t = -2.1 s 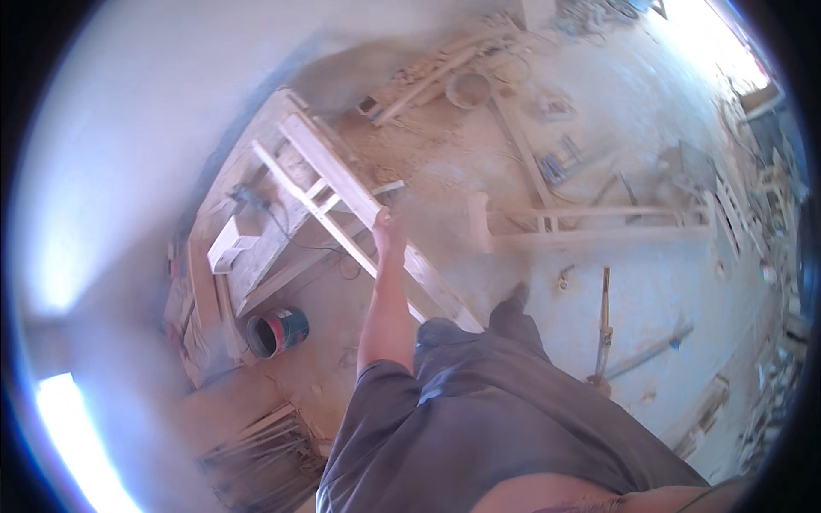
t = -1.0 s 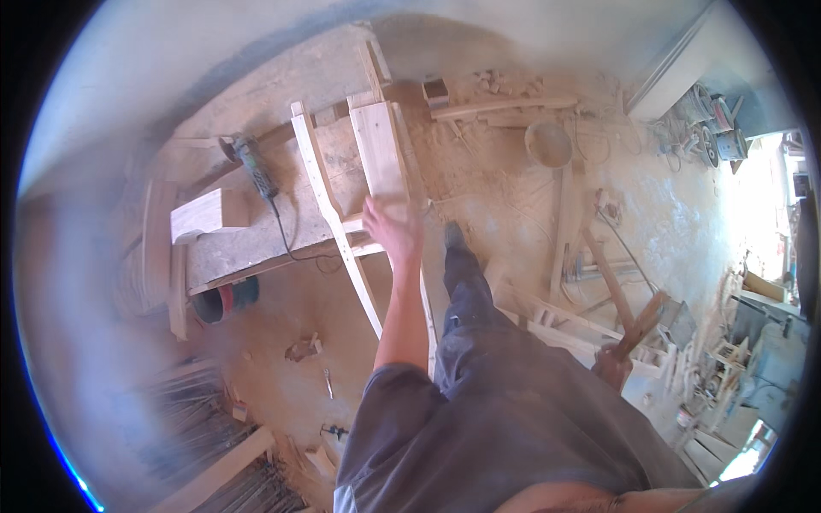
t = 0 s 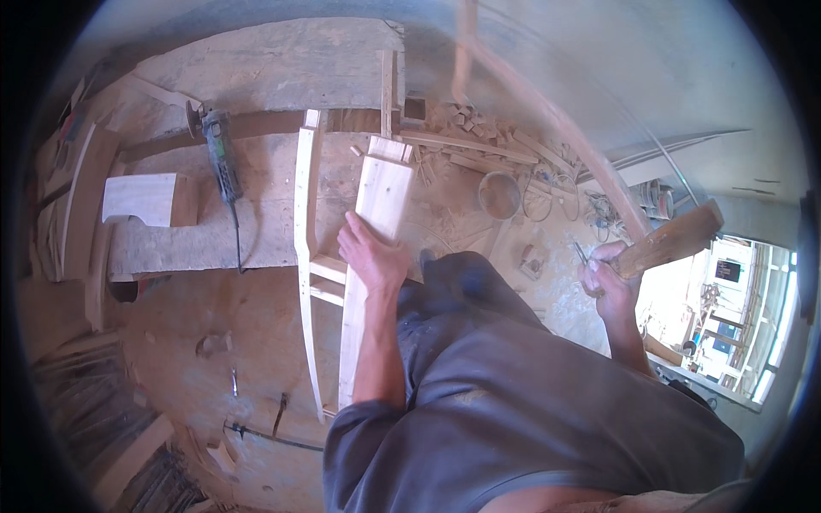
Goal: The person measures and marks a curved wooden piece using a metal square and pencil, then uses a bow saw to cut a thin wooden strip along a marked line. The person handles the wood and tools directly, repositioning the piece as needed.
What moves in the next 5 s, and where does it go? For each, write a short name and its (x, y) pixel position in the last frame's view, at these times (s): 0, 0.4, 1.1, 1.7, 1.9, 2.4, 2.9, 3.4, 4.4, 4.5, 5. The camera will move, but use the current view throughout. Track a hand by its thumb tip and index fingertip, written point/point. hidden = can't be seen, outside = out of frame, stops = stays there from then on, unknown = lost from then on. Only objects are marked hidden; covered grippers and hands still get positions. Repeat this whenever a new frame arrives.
curved wooden frame piece: (362, 256) (323, 272) (329, 271) (328, 269) (325, 271) (322, 270) (323, 269) (317, 274) (298, 283) stops
wooden bow saw: (564, 135) (490, 112) (459, 114) (467, 119) (471, 124) (449, 106) (432, 102) (450, 104) (443, 95) (451, 95) (434, 106)
marking pencil: (581, 255) (530, 209) hidden hidden hidden hidden hidden hidden hidden hidden hidden
left hand: (393, 240)/(349, 212) (337, 277)/(329, 253) (342, 197)/(304, 210) (348, 195)/(311, 215) (340, 196)/(304, 214) (339, 197)/(302, 208) (340, 193)/(306, 211) (330, 195)/(294, 208) (280, 202)/(258, 196) stops
right hand: (594, 263)/(598, 259) (545, 215)/(544, 207) (506, 210)/(506, 205) (507, 220)/(508, 222) (522, 226)/(520, 230) (500, 205)/(496, 209) (487, 201)/(484, 201) (506, 200)/(507, 200) (520, 159)/(517, 155) (532, 162)/(528, 158) (494, 169)/(495, 165)

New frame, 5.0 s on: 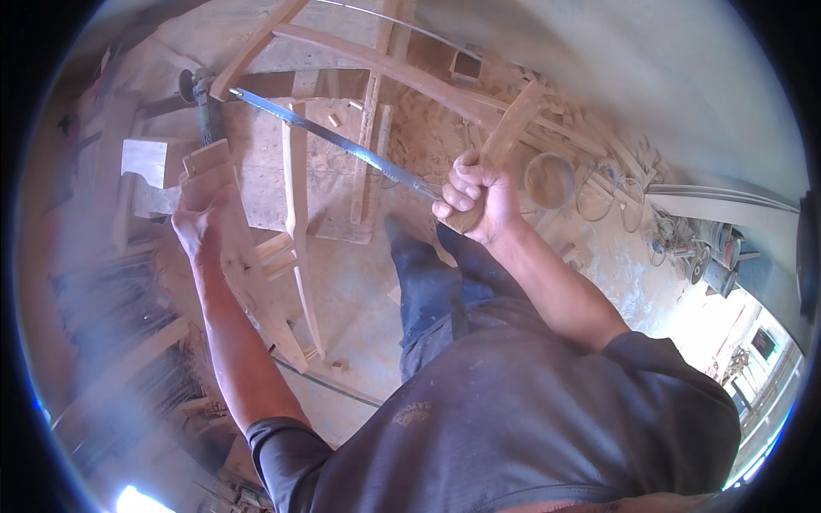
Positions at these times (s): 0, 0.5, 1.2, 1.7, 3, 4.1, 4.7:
curved wooden frame piece: (251, 256) (274, 256) (281, 274) (254, 253) (322, 164) (322, 164) hidden
wooden bow saw: (385, 77) (438, 75) (369, 31) (359, 37) (281, 80) hidden hidden
left hand: (226, 188)/(212, 179) (276, 204)/(246, 208) (287, 205)/(263, 224) (251, 191)/(228, 189) (313, 319)/(301, 314) outside outside
right hand: (466, 168)/(470, 163) (534, 206)/(538, 199) (460, 108)/(473, 116) (428, 107)/(427, 107) (296, 96)/(300, 96) (313, 323)/(315, 318) (279, 383)/(278, 379)

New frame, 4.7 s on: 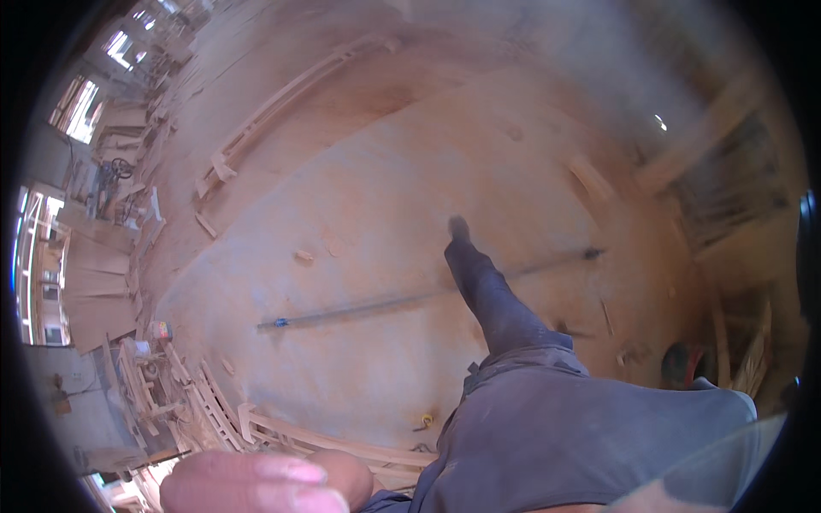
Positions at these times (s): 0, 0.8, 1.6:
right hand: (594, 377)/(594, 377) outside/(427, 6) outside

